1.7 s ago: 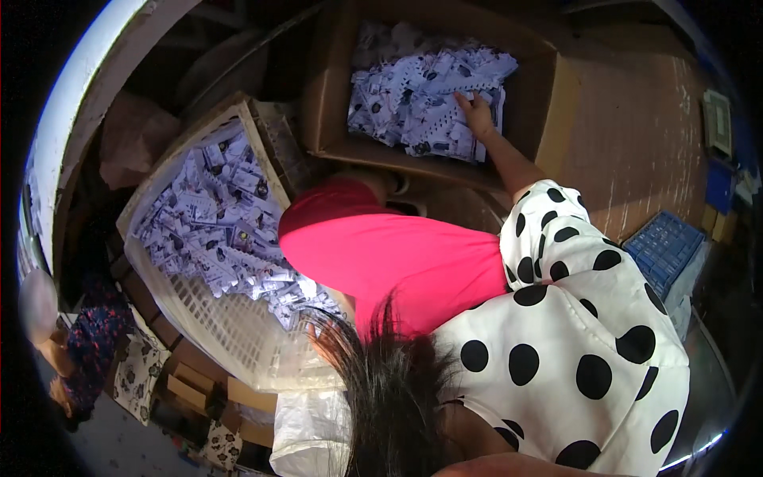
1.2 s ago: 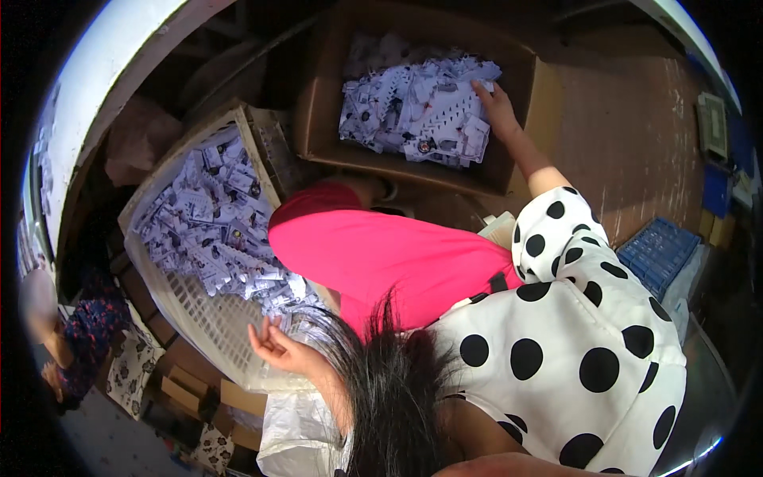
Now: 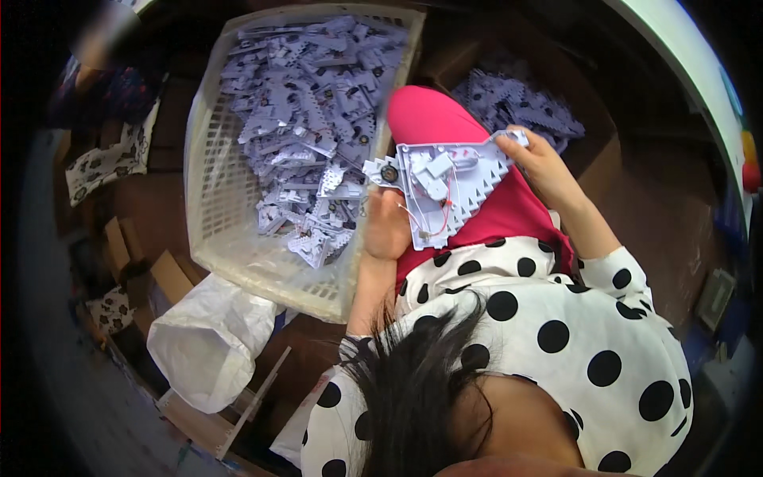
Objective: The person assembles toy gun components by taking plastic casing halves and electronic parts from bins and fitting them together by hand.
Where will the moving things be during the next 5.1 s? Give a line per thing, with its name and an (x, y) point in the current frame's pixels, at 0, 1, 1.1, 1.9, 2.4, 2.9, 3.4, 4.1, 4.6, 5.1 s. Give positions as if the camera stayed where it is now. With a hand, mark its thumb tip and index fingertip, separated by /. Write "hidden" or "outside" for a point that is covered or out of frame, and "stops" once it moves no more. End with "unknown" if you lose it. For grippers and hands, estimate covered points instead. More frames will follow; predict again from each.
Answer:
white toy gun casing half: (451, 186) (290, 59) hidden hidden hidden hidden hidden hidden hidden hidden
white toy gun casing half: hidden hidden hidden (471, 114) (481, 115) (478, 127) (342, 170) (395, 145) (415, 137) (324, 85)
white toy gun casing half: hidden hidden hidden hidden hidden hidden (524, 110) (489, 86) (387, 144) (326, 71)
left hand: (387, 188)/(424, 169) (274, 58)/(265, 74) (263, 78)/(264, 58) (315, 221)/(312, 214) (331, 196)/(319, 187) (487, 73)/(448, 53) (335, 126)/(339, 117) (374, 112)/(364, 102) (372, 148)/(361, 124) (321, 90)/(284, 98)
right hand: (499, 139)/(495, 148) (391, 142)/(397, 104) (383, 138)/(390, 102) (482, 99)/(487, 108) (499, 101)/(504, 116) (509, 96)/(502, 92) (517, 107)/(524, 117) (532, 112)/(526, 103) (430, 155)/(428, 143) (504, 95)/(504, 87)

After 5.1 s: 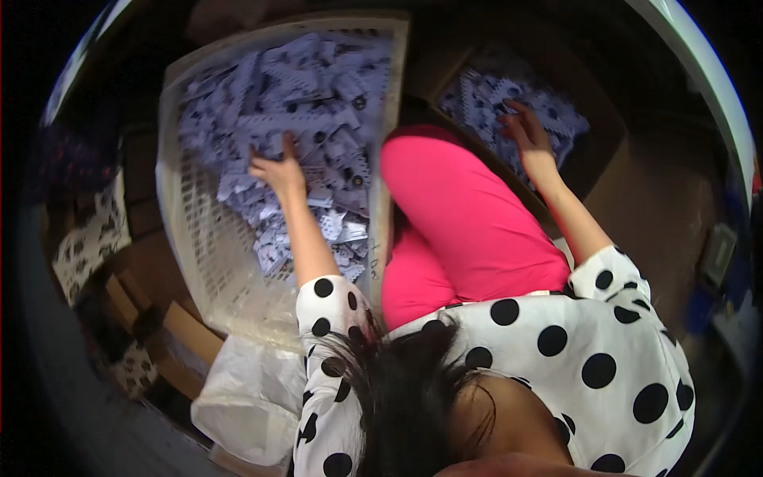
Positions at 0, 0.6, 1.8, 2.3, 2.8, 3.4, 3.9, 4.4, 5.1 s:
white toy gun casing half: hidden (551, 137) (595, 174) (543, 202) (431, 214) (385, 213) (408, 220) (354, 175) (329, 147)
white toy gun casing half: hidden hidden hidden hidden (522, 100) (521, 105) (470, 192) (351, 187) (329, 147)
left hand: (291, 136)/(250, 153) (284, 192)/(253, 188) (549, 83)/(538, 80) (563, 247)/(485, 145) (433, 183)/(393, 147) (394, 202)/(354, 189) (389, 219)/(372, 190) (347, 200)/(315, 184) (356, 161)/(310, 153)
right hand: (509, 118)/(506, 105) (544, 132)/(555, 147) (638, 173)/(633, 175) (577, 196)/(566, 190) (516, 108)/(518, 109) (521, 117)/(520, 119) (529, 243)/(516, 222) (457, 240)/(445, 221) (456, 233)/(441, 225)

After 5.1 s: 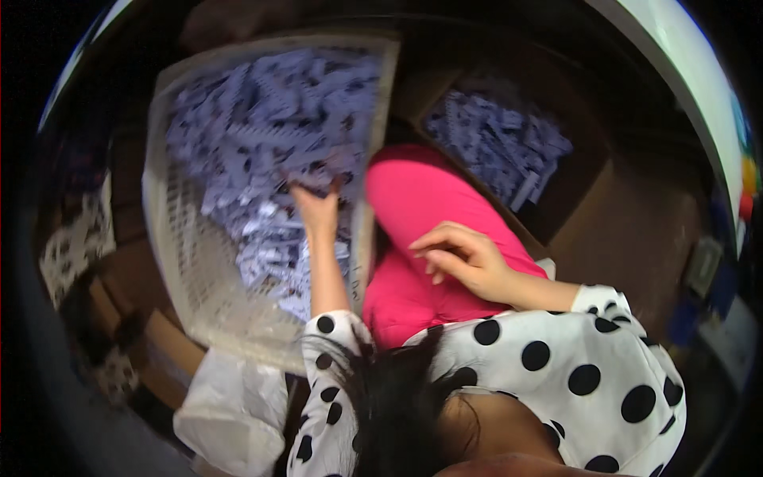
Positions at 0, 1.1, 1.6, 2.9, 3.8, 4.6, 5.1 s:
pair of white wired casing halves: hidden (543, 139) (547, 141) (410, 319) (453, 306) (459, 321) (458, 314)
left hand: (338, 182)/(294, 171) (330, 253)/(291, 234) (335, 267)/(301, 241) (371, 319)/(344, 293) (419, 312)/(408, 298) (423, 323)/(421, 301) (430, 297)/(430, 278)
right hand: (432, 257)/(417, 249) (546, 137)/(546, 140) (554, 141)/(546, 138) (492, 223)/(421, 267) (498, 261)/(477, 253) (511, 316)/(493, 309) (495, 319)/(474, 288)

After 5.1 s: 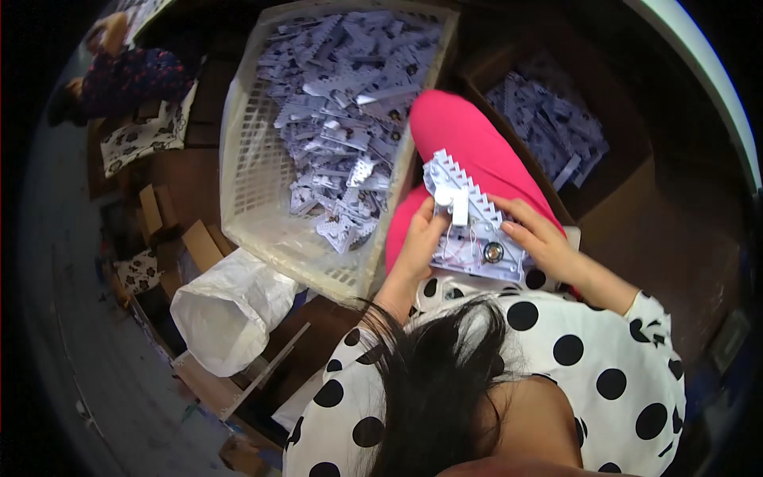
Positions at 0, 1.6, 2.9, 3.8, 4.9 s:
pair of white wired casing halves: (471, 227) (270, 157) hidden hidden hidden
pair of white wired casing halves: hidden hidden hidden (577, 144) (588, 131)
left hand: (449, 206)/(455, 194) (264, 169)/(265, 160) (357, 219)/(359, 217) (341, 210)/(333, 195) (439, 142)/(441, 126)
right hand: (503, 229)/(490, 198) (482, 127)/(495, 120) (485, 130)/(499, 116) (561, 140)/(562, 149) (605, 168)/(600, 168)

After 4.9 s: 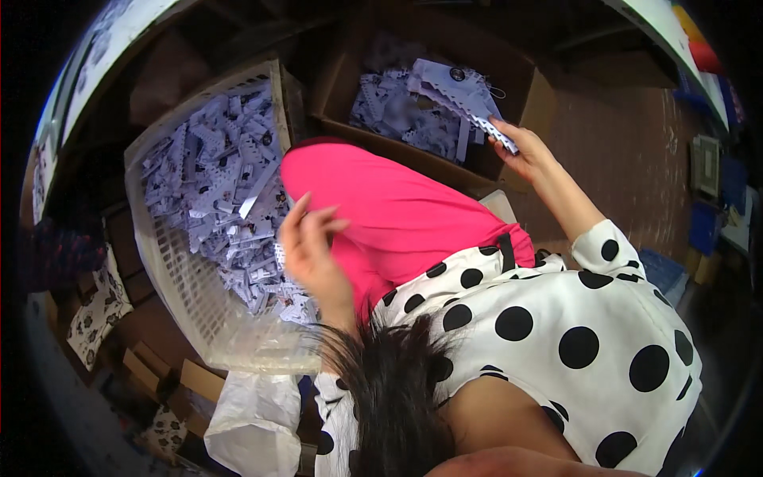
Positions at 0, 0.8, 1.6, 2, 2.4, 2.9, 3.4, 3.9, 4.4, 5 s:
pair of white wired casing halves: (459, 95) (396, 297) (354, 276) (350, 283) (355, 253) (365, 261) (378, 286) (368, 264) (370, 282) (357, 279)
left hand: (311, 216)/(308, 196) (392, 331)/(385, 282) (341, 291)/(349, 275) (328, 283)/(347, 258) (367, 298)/(313, 248) (371, 303)/(326, 256) (365, 308)/(360, 286) (356, 292)/(343, 271) (354, 302)/(339, 277) (343, 292)/(340, 268)
right hand: (493, 120)/(490, 122) (481, 165)/(467, 170) (456, 279)/(443, 259) (374, 300)/(354, 271) (389, 172)/(362, 154) (393, 177)/(377, 166) (381, 256)/(359, 254) (429, 231)/(399, 228) (397, 261)/(363, 261) (387, 283)/(355, 251)

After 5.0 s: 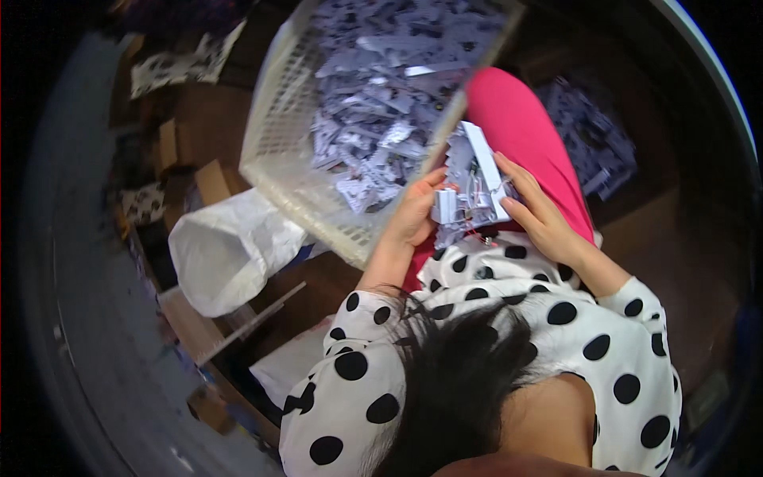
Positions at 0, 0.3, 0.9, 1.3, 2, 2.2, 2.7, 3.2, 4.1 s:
pair of white wired casing halves: (475, 185) (390, 158) (322, 152) (320, 146) hidden hidden hidden hidden hidden
white toy gun casing half: hidden hidden hidden hidden hidden hidden (611, 162) (620, 123) (544, 130)
left hand: (449, 187)/(459, 170) (371, 170)/(373, 158) (321, 162)/(323, 160) (312, 154)/(319, 152) (347, 124)/(351, 122) (381, 127)/(382, 124) (419, 75)/(414, 68) (592, 54)/(586, 37) (507, 87)/(507, 56)
right hand: (505, 203)/(499, 160) (446, 138)/(429, 108) (505, 55)/(511, 56) (497, 59)/(506, 58) (601, 167)/(608, 173) (611, 169)/(614, 177) (616, 145)/(609, 145) (632, 145)/(629, 140) (572, 146)/(564, 125)

